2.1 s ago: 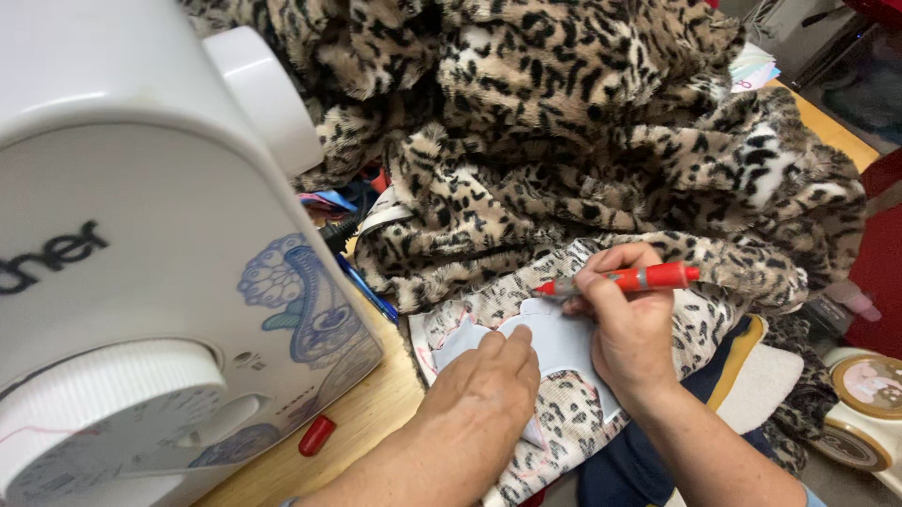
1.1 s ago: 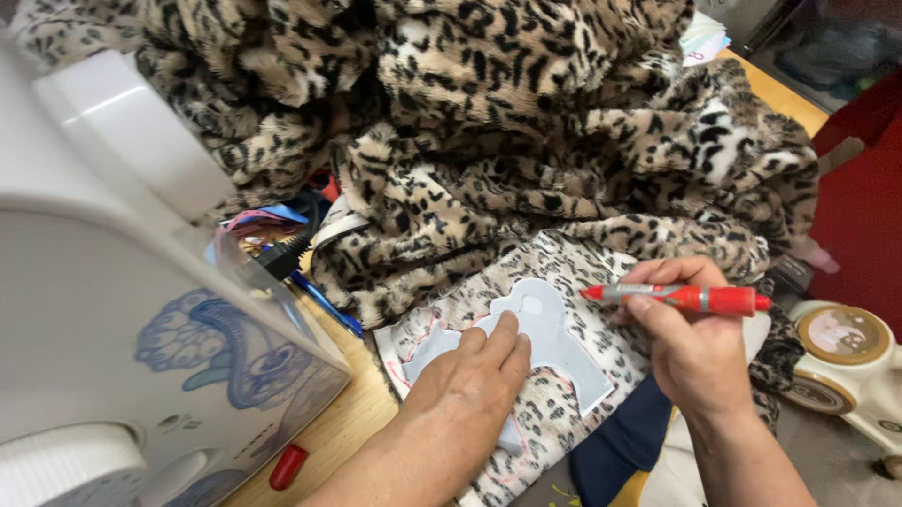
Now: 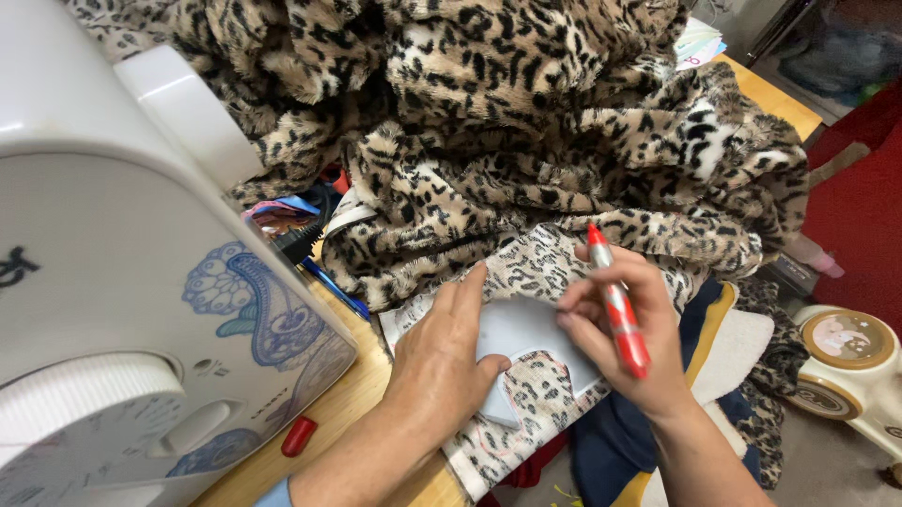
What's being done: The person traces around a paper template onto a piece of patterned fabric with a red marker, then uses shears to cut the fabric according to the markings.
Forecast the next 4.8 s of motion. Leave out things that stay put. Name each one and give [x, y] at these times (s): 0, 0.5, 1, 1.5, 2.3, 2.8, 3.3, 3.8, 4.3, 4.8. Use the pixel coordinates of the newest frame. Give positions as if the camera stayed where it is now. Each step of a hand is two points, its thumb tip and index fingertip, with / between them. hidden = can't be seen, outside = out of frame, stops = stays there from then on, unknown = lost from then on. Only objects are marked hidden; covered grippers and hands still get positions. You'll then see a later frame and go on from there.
red marker: [617, 301] [734, 438] [529, 366] [525, 350] [528, 351] [530, 351] [540, 354] [529, 349] [537, 352] [546, 352]
gray paper template: [519, 335] [506, 400] [494, 466] stops
left hand: [506, 365]/[481, 263] [466, 496]/outside [463, 468]/[439, 446] [464, 460]/[424, 449] [497, 416]/[489, 320] stops
right hand: [565, 324]/[591, 281] [707, 433]/[712, 392] [518, 376]/[516, 352] [509, 352]/[514, 337] [513, 354]/[519, 334] [515, 348]/[523, 333] [521, 349]/[532, 334] [513, 347]/[519, 332] [520, 348]/[526, 333] [530, 347]/[536, 334]

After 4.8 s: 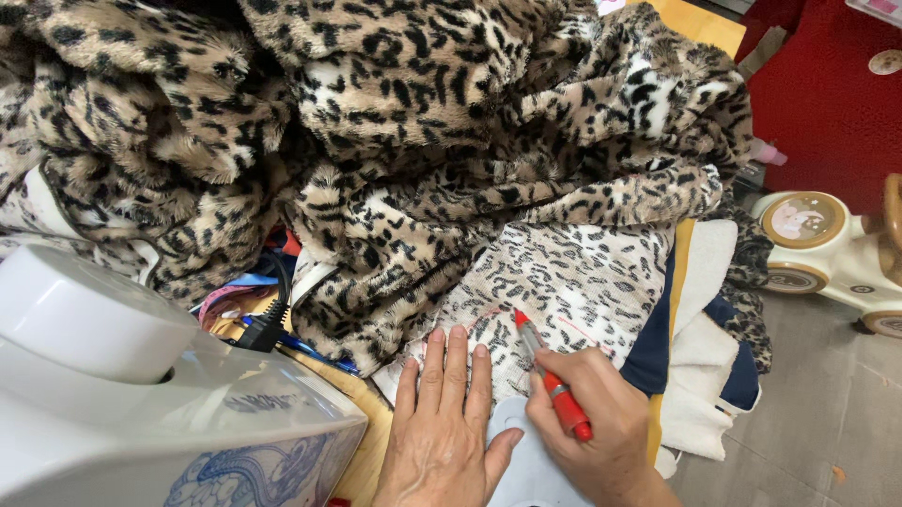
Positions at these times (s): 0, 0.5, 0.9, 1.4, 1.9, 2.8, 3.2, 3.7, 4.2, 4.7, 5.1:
red marker: [551, 375] [563, 377] [573, 379] [596, 388] [681, 404] [719, 424] [752, 448] outside outside outside outside
gray paper template: [528, 476] [528, 476] [528, 476] [528, 476] [519, 462] outside outside outside outside outside outside
left hand: [520, 431]/[483, 346] [521, 432]/[484, 347] [521, 434]/[483, 346] [522, 433]/[484, 347] [511, 433]/[483, 420] outside outside outside outside outside outside
right hand: [535, 373]/[537, 359] [545, 375]/[551, 360] [556, 377]/[561, 363] [579, 382]/[583, 371] [659, 404]/[679, 384] [707, 435]/[726, 406] [746, 458]/[761, 431] outside/[791, 496] outside outside outside

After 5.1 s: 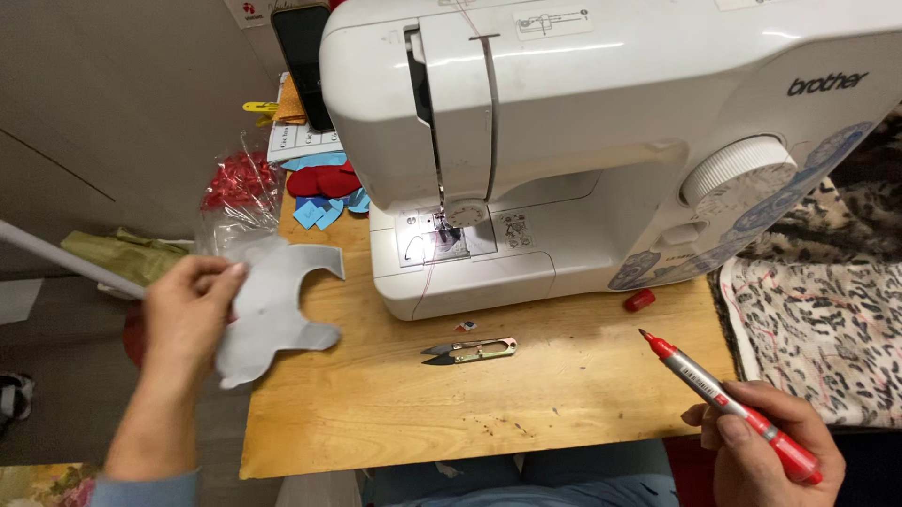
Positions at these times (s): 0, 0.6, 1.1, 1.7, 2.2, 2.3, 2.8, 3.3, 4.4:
red marker: [730, 408] [636, 390] [744, 388] [807, 401] [789, 400] [776, 401] [702, 421] [429, 400] hidden
red marker cap: [638, 300] [638, 300] [638, 300] [653, 310] [662, 341] [665, 350] [612, 394] [330, 378] hidden
gray paper template: [271, 307] [349, 280] [349, 280] [349, 280] [349, 280] [349, 280] [349, 280] [349, 280] hidden
large leopard-print fur fabric: [863, 211] [863, 211] [863, 211] [863, 211] [863, 211] [863, 211] [863, 211] [863, 211] outside
leopard-print fabric piece with red outline: [817, 338] [817, 338] [817, 338] [817, 338] [817, 338] [817, 338] [817, 338] [817, 338] [786, 359]
left hand: [244, 268]/[236, 270] [322, 240]/[308, 230] [602, 326]/[630, 305] [616, 328]/[657, 321] [661, 348]/[678, 333] [664, 355]/[680, 338] [622, 411]/[589, 397] [357, 398]/[360, 366] [707, 425]/[721, 390]
right hand: [726, 417]/[738, 385] [626, 414]/[628, 375] [737, 397]/[746, 375] [803, 412]/[808, 384] [805, 411]/[784, 384] [786, 406]/[768, 385] [707, 439]/[686, 409] [649, 471]/[617, 369] [876, 419]/[880, 401]

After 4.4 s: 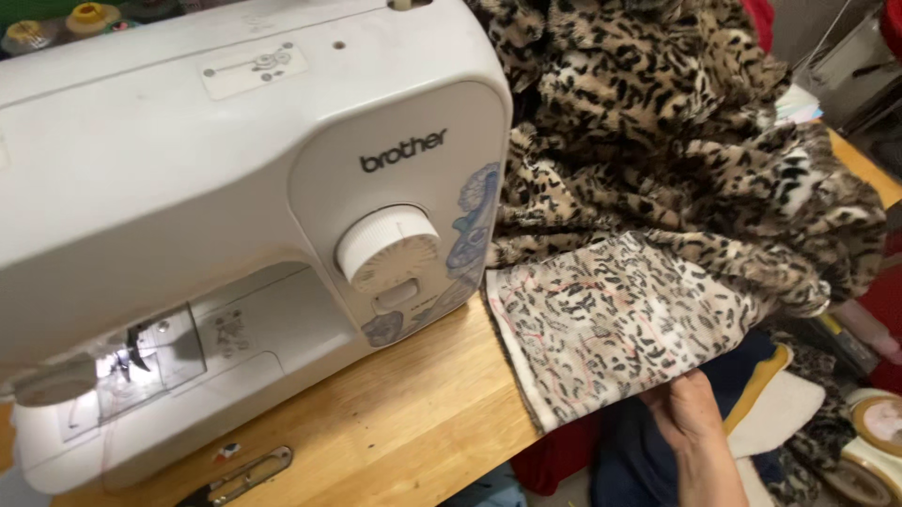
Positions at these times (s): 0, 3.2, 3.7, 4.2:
large leopard-print fur fabric: [662, 155] hidden [671, 173] [671, 173]
leopard-print fabric piece with red outline: [581, 331] [598, 311] stops
left hand: [474, 482]/[478, 440] [632, 334]/[621, 274] [628, 340]/[620, 277] [629, 340]/[626, 272]

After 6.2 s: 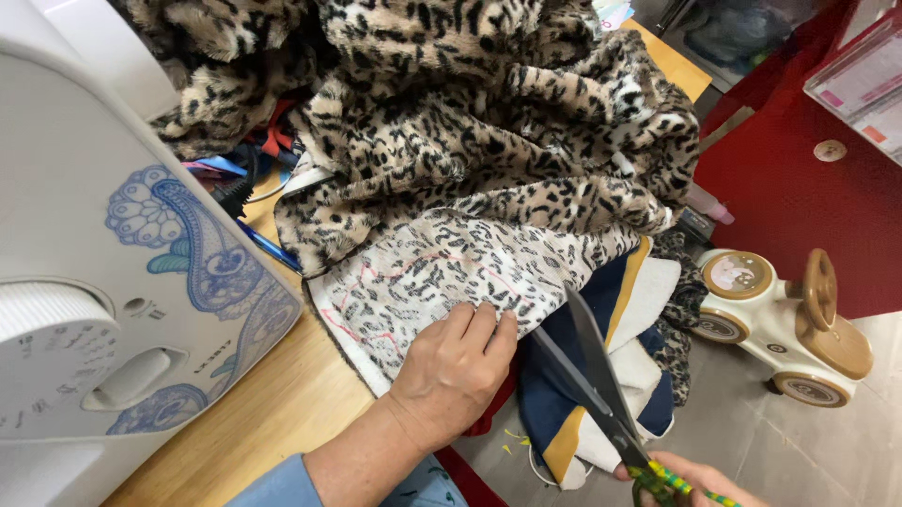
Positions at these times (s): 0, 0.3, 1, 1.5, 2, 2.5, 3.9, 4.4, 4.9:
shears with green-yellow handles: [620, 430] [630, 420] [604, 368] [605, 371] [606, 377] [592, 346] [566, 321] [560, 304] [581, 222]
left hand: [495, 334]/[509, 315] [498, 329]/[509, 314] [504, 336]/[516, 314] [499, 334]/[514, 313] [497, 335]/[514, 313] [500, 328]/[511, 311] [504, 320]/[504, 307] [505, 298]/[502, 300] [516, 349]/[508, 347]
right hand: [699, 491]/[622, 471] [702, 468]/[636, 459] [648, 426]/[637, 383] [647, 422]/[644, 388] [620, 421]/[614, 441] [619, 381]/[634, 407] [587, 355]/[602, 374] [588, 335]/[590, 354] [642, 220]/[619, 232]

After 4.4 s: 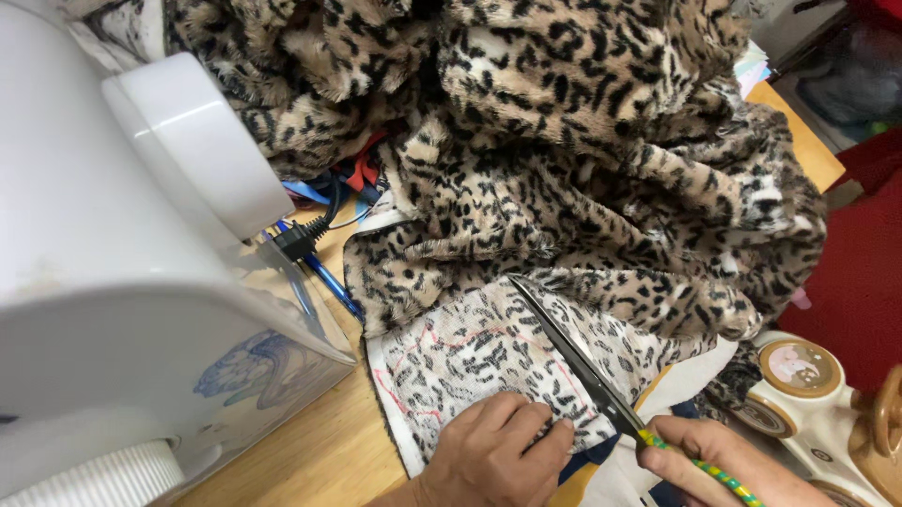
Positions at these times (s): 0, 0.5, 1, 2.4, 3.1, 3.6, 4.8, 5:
shears with green-yellow handles: [615, 408] [657, 319] [628, 295] [555, 327] [531, 342] [546, 349] [568, 452] [568, 441]
leopard-print fabric piece with red outline: [476, 377] [470, 412] [468, 424] [476, 441] [477, 454] [464, 486] outside outside
left hand: [569, 429]/[563, 427] [569, 492]/[560, 487] [547, 492]/[550, 499] outside outside outside outside outside
right hand: [640, 459]/[637, 477] [736, 347]/[697, 340] [701, 318]/[673, 309] [608, 368]/[626, 323] [585, 388]/[604, 338] [592, 403]/[619, 343] outside [580, 504]/outside

